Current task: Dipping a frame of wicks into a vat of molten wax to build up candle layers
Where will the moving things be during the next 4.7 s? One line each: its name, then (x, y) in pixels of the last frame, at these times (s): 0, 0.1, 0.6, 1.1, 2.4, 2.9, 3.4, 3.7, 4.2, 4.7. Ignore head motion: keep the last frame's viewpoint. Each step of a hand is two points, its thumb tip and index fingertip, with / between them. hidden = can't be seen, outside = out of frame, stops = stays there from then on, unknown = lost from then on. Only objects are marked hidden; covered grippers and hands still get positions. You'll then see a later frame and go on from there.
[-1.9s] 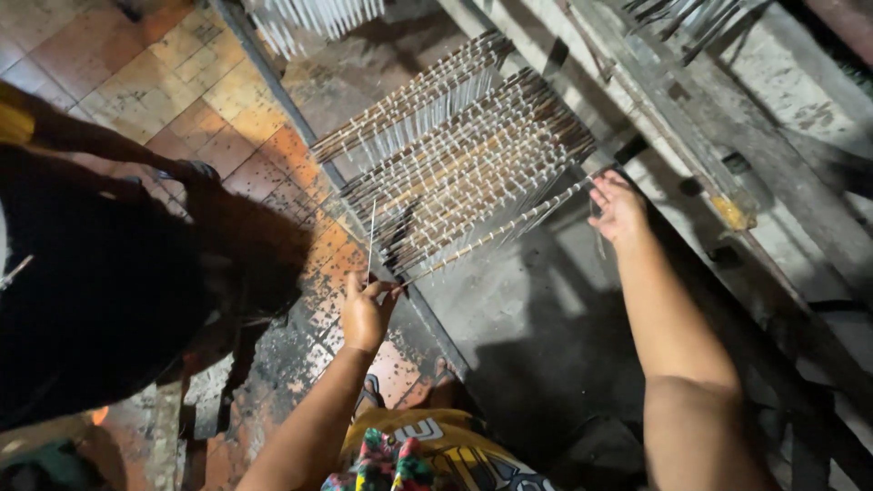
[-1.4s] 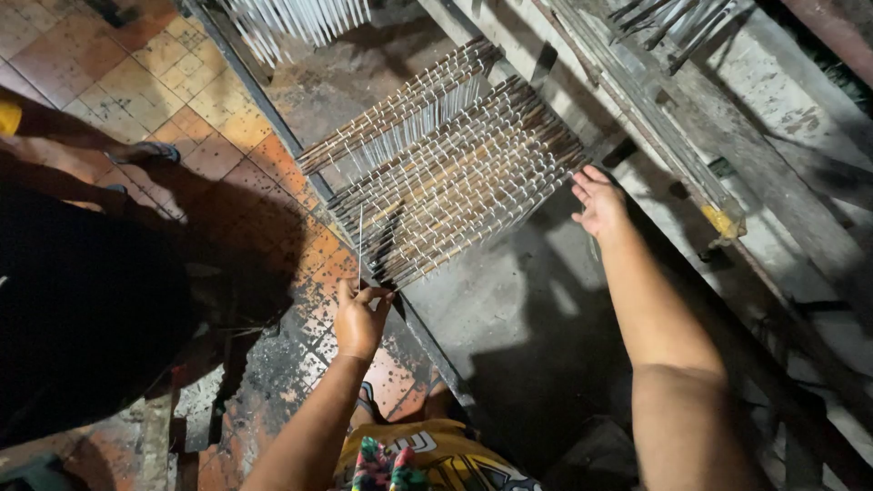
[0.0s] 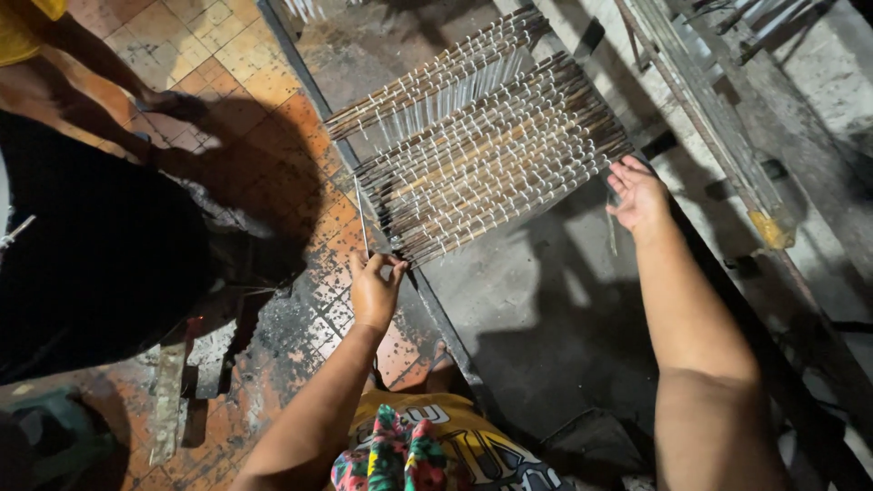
wooden stick with wicks: (510, 218) (512, 217) (516, 217) (525, 207) hidden hidden hidden hidden hidden hidden
knife with black handle: (363, 229) (363, 228) (376, 224) (317, 229) outside outside outside outside outside outside
left hand: (408, 265)/(398, 266) (408, 265)/(397, 265) (413, 268)/(404, 268) (366, 270)/(353, 264) outside outside outside outside outside outside
right hand: (622, 166)/(625, 154) (622, 166)/(625, 153) (622, 164)/(624, 154) (645, 181)/(646, 176) (92, 402)/(79, 391) (60, 223)/(53, 211) (36, 217)/(53, 214) (22, 211)/(44, 210) outside outside

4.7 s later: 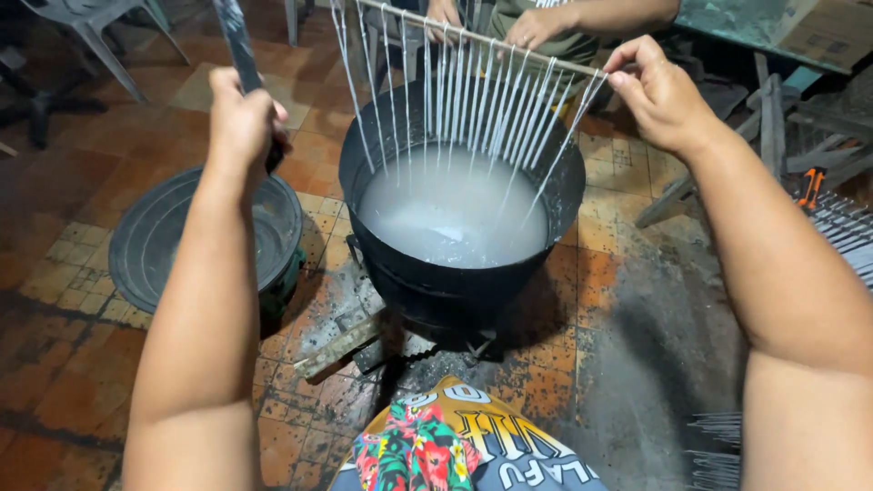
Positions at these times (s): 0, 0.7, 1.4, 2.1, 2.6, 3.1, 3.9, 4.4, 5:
wooden stick with wicks: (480, 40) (479, 4) (505, 10) outside outside (493, 27) (516, 24) (603, 135) (550, 337)
knife with black handle: (243, 61) (515, 107) (593, 81) (602, 97) (589, 112) (557, 140) (544, 165) (599, 316) (590, 456)
left hand: (263, 110)/(252, 81) (454, 146)/(500, 95) (524, 132)/(572, 73) (560, 146)/(581, 93) (545, 144)/(570, 117) (513, 193)/(543, 144) (476, 228)/(529, 170) (512, 362)/(569, 319) (523, 472)/(564, 450)
right hand: (614, 76)/(612, 69) (628, 41)/(613, 30) (651, 33)/(643, 24) (654, 25)/(636, 15) (658, 13)/(629, 3) (622, 43)/(597, 42) (669, 47)/(639, 43) (812, 258)/(768, 231) (715, 485)/(688, 452)

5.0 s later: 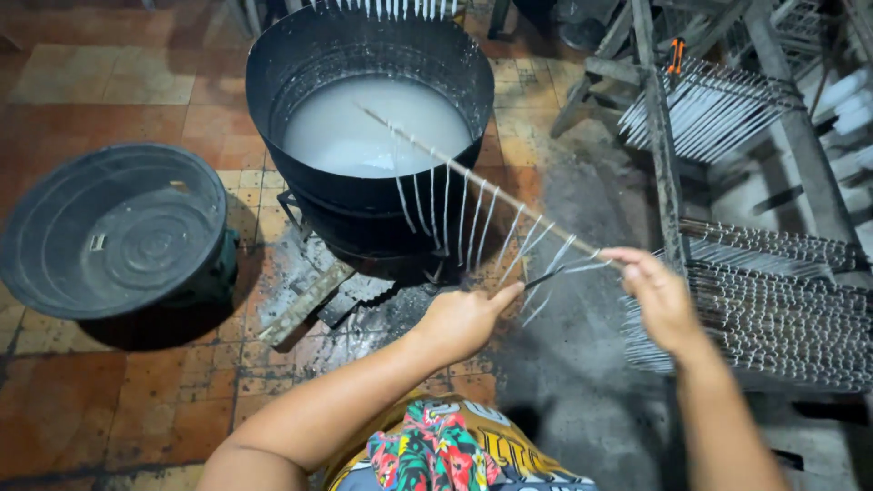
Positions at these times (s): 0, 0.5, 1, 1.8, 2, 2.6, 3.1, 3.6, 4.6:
wooden stick with wicks: (484, 185) (474, 228) (479, 231) (471, 228) (469, 226) (475, 221) (474, 200) (383, 207) (267, 194)
knife with black handle: (537, 281) (504, 299) (508, 302) (497, 325) (492, 337) (443, 367) (414, 241) (428, 195) (320, 165)
left hand: (488, 312)/(517, 284) (474, 326)/(494, 309) (479, 328)/(499, 309) (482, 347)/(497, 330) (477, 353)/(490, 342) (441, 373)/(439, 373) (433, 305)/(454, 270) (440, 268)/(465, 246) (339, 263)/(365, 236)
right hand: (630, 268)/(609, 253) (576, 290)/(559, 280) (572, 286)/(554, 275) (560, 289)/(544, 278) (559, 288)/(542, 277) (566, 284)/(552, 268) (593, 257)/(577, 243) (535, 259)/(511, 240) (439, 251)/(414, 231)

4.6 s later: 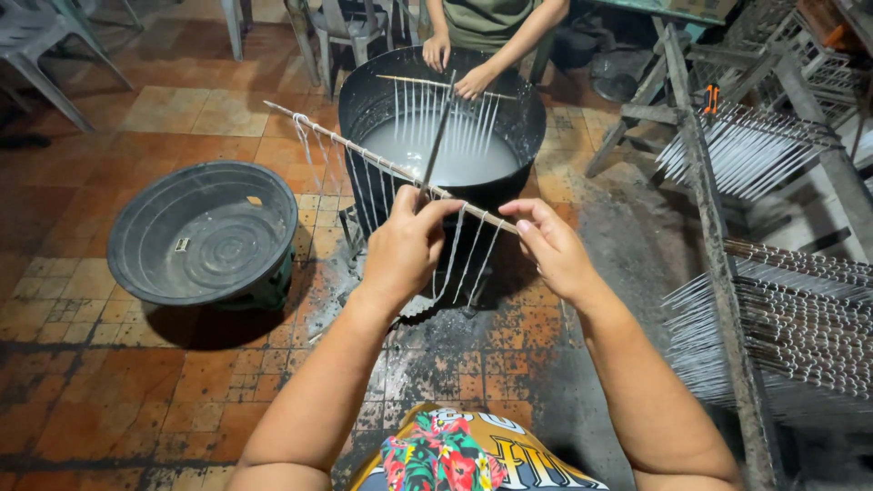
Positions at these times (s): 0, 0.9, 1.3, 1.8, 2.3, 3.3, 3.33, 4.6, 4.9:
wooden stick with wicks: (393, 168) (402, 170) (403, 168) (399, 163) (401, 162) (408, 163) (409, 162) (458, 73) (473, 61)
knife with black handle: (435, 147) (456, 151) (457, 152) (458, 147) (453, 146) (448, 149) (450, 148) (471, 251) (459, 281)
left hand: (439, 227)/(463, 205) (444, 215)/(466, 208) (445, 213)/(462, 208) (449, 216)/(472, 204) (441, 221)/(466, 197) (433, 217)/(466, 184) (435, 218)/(469, 184) (437, 287)/(459, 262) (428, 309)/(450, 287)
right hand: (522, 220)/(501, 204) (530, 225)/(510, 207) (530, 225)/(510, 207) (530, 220)/(508, 203) (533, 216)/(510, 201) (545, 212)/(522, 194) (545, 212)/(522, 194) (602, 135)/(576, 111) (612, 117)/(588, 105)

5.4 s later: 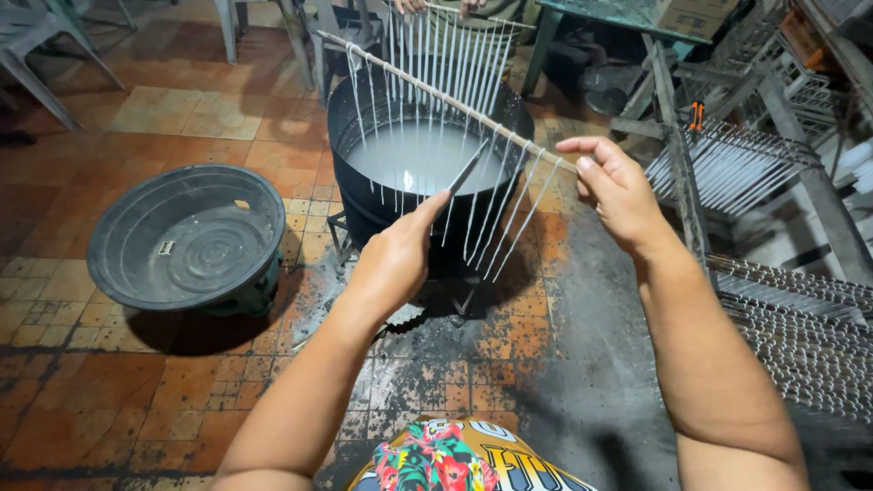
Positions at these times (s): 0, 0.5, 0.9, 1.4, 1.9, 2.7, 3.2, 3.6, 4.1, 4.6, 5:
wooden stick with wicks: (447, 101) (434, 109) (439, 97) (464, 119) (463, 152) (455, 169) (451, 171) (449, 173) (450, 175) (453, 176) (460, 176)
knife with black handle: (461, 177) (451, 232) (440, 278) (380, 199) (438, 172) (423, 183) (418, 181) (413, 176) (412, 179) (397, 176) (378, 164)
left hand: (418, 236)/(444, 193) (412, 278)/(439, 248) (408, 311)/(428, 291) (362, 261)/(372, 212) (398, 246)/(422, 193) (381, 255)/(407, 201) (376, 254)/(400, 200) (372, 258)/(394, 198) (373, 258)/(394, 197) (364, 250)/(381, 191) (352, 238)/(365, 179)
right hand: (580, 161)/(559, 141) (576, 173)/(553, 150) (588, 165)/(564, 143) (603, 185)/(580, 166) (606, 213)/(583, 193) (597, 222)/(574, 201) (596, 221)/(572, 202) (592, 222)/(569, 202) (592, 225)/(569, 204) (597, 226)/(574, 207) (606, 228)/(583, 209)

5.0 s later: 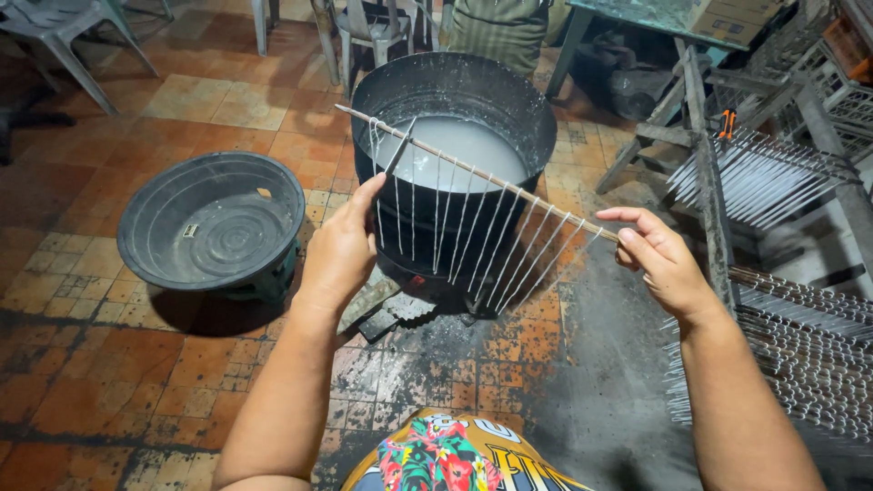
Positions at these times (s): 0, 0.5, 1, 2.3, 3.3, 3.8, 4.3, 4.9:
wooden stick with wicks: (477, 172) (490, 177) (507, 178) (562, 263) (557, 247) stops
knife with black handle: (397, 155) (387, 144) (390, 136) (443, 245) (475, 237) (488, 226) (473, 265) (450, 296)
left hand: (367, 228)/(383, 170) (364, 216)/(374, 167) (365, 206)/(374, 157) (424, 283)/(432, 258) (455, 263)/(465, 246) (468, 240)/(479, 229) (459, 271)/(468, 268) (443, 305)/(445, 308)
right hand: (624, 231)/(600, 211) (636, 240)/(614, 223) (655, 248)/(634, 230) (652, 334)/(638, 315) (638, 307)/(625, 293) stops

